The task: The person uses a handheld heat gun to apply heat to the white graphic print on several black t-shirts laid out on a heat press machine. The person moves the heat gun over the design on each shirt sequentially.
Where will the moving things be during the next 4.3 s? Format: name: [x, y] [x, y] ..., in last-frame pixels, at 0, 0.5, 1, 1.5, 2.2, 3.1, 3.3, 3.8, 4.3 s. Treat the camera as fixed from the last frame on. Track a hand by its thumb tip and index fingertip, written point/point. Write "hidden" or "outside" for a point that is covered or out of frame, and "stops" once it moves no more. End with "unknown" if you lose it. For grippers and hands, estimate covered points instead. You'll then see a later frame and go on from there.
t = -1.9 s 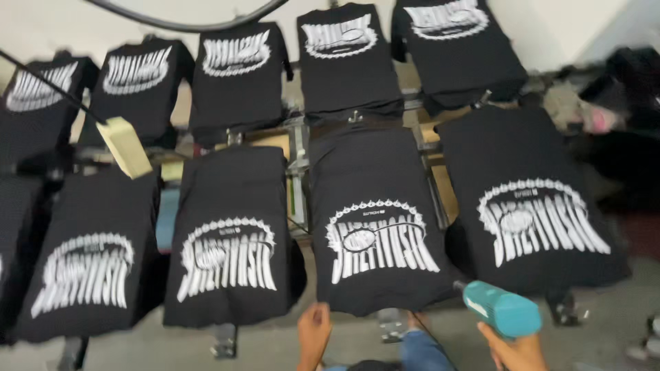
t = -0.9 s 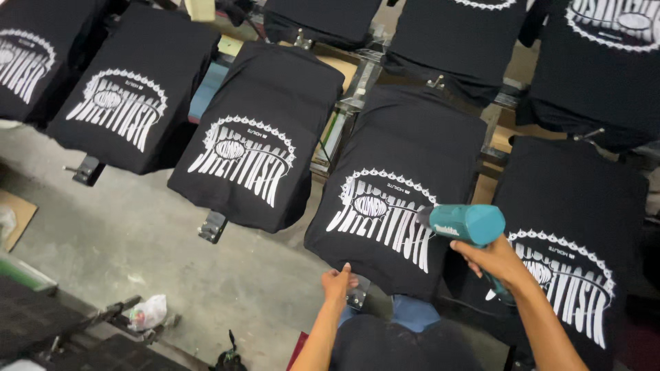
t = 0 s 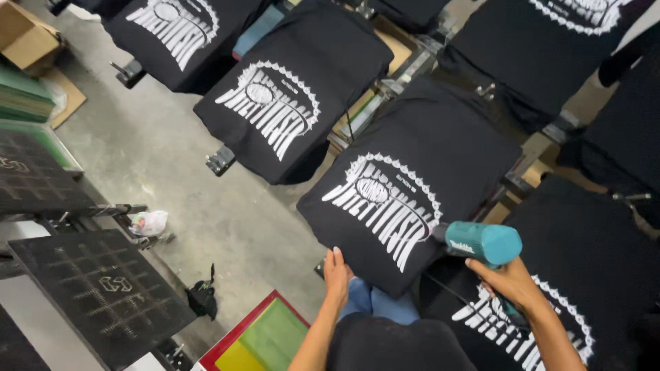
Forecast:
teal heat gun: [484, 244] [457, 275] [447, 284] [441, 286] [433, 274] [426, 264] [440, 281] [425, 259] [422, 251]
left hand: [336, 251]/[342, 261] [336, 253]/[340, 245] [336, 253]/[332, 247] [335, 253]/[344, 258] [335, 253]/[342, 262] [335, 254]/[342, 263] [336, 254]/[342, 253] [335, 254]/[343, 257] [337, 254]/[338, 255]
right hand: [466, 264]/[485, 281] [449, 297]/[459, 274] [439, 305]/[441, 278] [436, 306]/[434, 275] [427, 299]/[432, 263] [419, 286]/[421, 258] [432, 302]/[430, 274] [420, 281]/[424, 262] [417, 270]/[424, 250]

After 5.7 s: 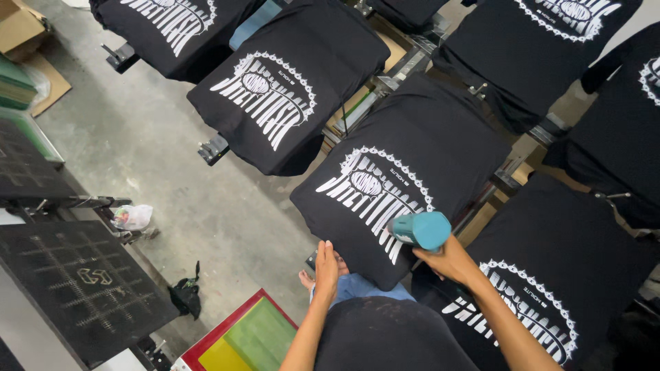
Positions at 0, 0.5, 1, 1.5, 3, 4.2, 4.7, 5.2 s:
teal heat gun: [422, 231] [424, 225] [436, 234] [447, 242] [442, 219] [457, 225] [449, 205] [466, 215]
right hand: [417, 252]/[426, 233] [418, 247]/[423, 236] [429, 252]/[439, 235] [436, 261]/[447, 242] [431, 239]/[439, 236] [447, 245]/[456, 242] [439, 225]/[450, 214] [453, 236]/[464, 247]

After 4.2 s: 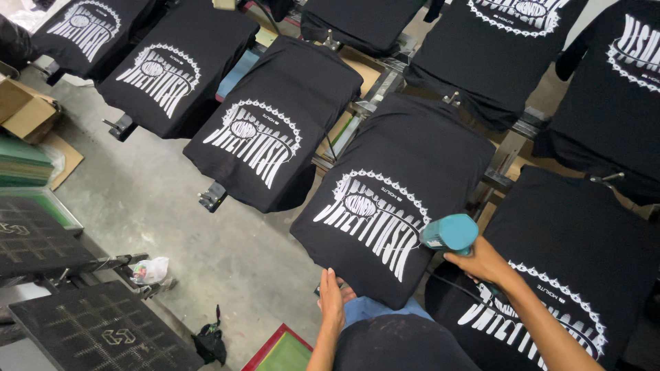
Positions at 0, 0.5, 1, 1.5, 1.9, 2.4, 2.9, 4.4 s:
teal heat gun: [451, 234] [439, 215] [455, 224] [434, 217] [426, 213] [419, 217] [428, 201] [404, 241]
right hand: [444, 255]/[453, 251] [432, 237]/[442, 224] [447, 246]/[459, 255] [427, 238]/[437, 245] [419, 233]/[426, 226] [416, 236]/[426, 231] [423, 224]/[425, 210] [401, 268]/[404, 256]

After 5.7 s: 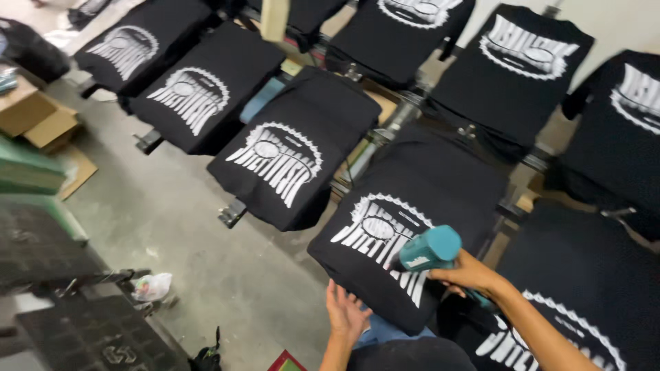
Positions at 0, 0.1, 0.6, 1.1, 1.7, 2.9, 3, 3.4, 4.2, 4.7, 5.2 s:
teal heat gun: [431, 249] [429, 246] [420, 252] [423, 242] [424, 246] [427, 219] [431, 216] [437, 215] [409, 247] [403, 253] [414, 240]
left hand: [333, 283]/[347, 272] [332, 282]/[345, 270] [334, 281]/[347, 270] [332, 281]/[347, 269] [333, 282]/[344, 273] [344, 280]/[341, 285] [355, 280]/[347, 282] [371, 309]/[345, 289] [325, 271]/[315, 272] [327, 275]/[325, 277] [307, 247]/[314, 257]
right hand: [428, 274]/[435, 273] [427, 270]/[434, 268] [420, 276]/[424, 269] [422, 266]/[426, 258] [424, 268]/[425, 255] [425, 241]/[435, 242] [429, 237]/[436, 234] [430, 236]/[435, 225] [409, 277]/[415, 257] [400, 275]/[405, 261] [407, 260]/[418, 251]

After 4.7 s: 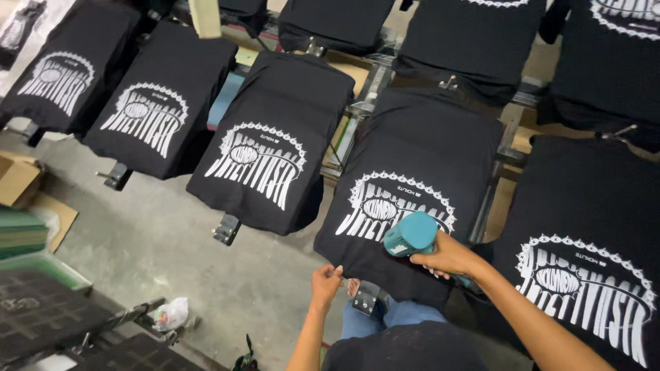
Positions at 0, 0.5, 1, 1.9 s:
teal heat gun: [411, 235] [420, 218] [433, 197] [418, 222]
left hand: [339, 269]/[338, 271] [312, 248]/[322, 255] [313, 242]/[312, 247] [329, 297]/[335, 291]
right hand: [413, 258]/[415, 242] [417, 240]/[426, 227] [428, 224]/[436, 217] [417, 244]/[420, 227]

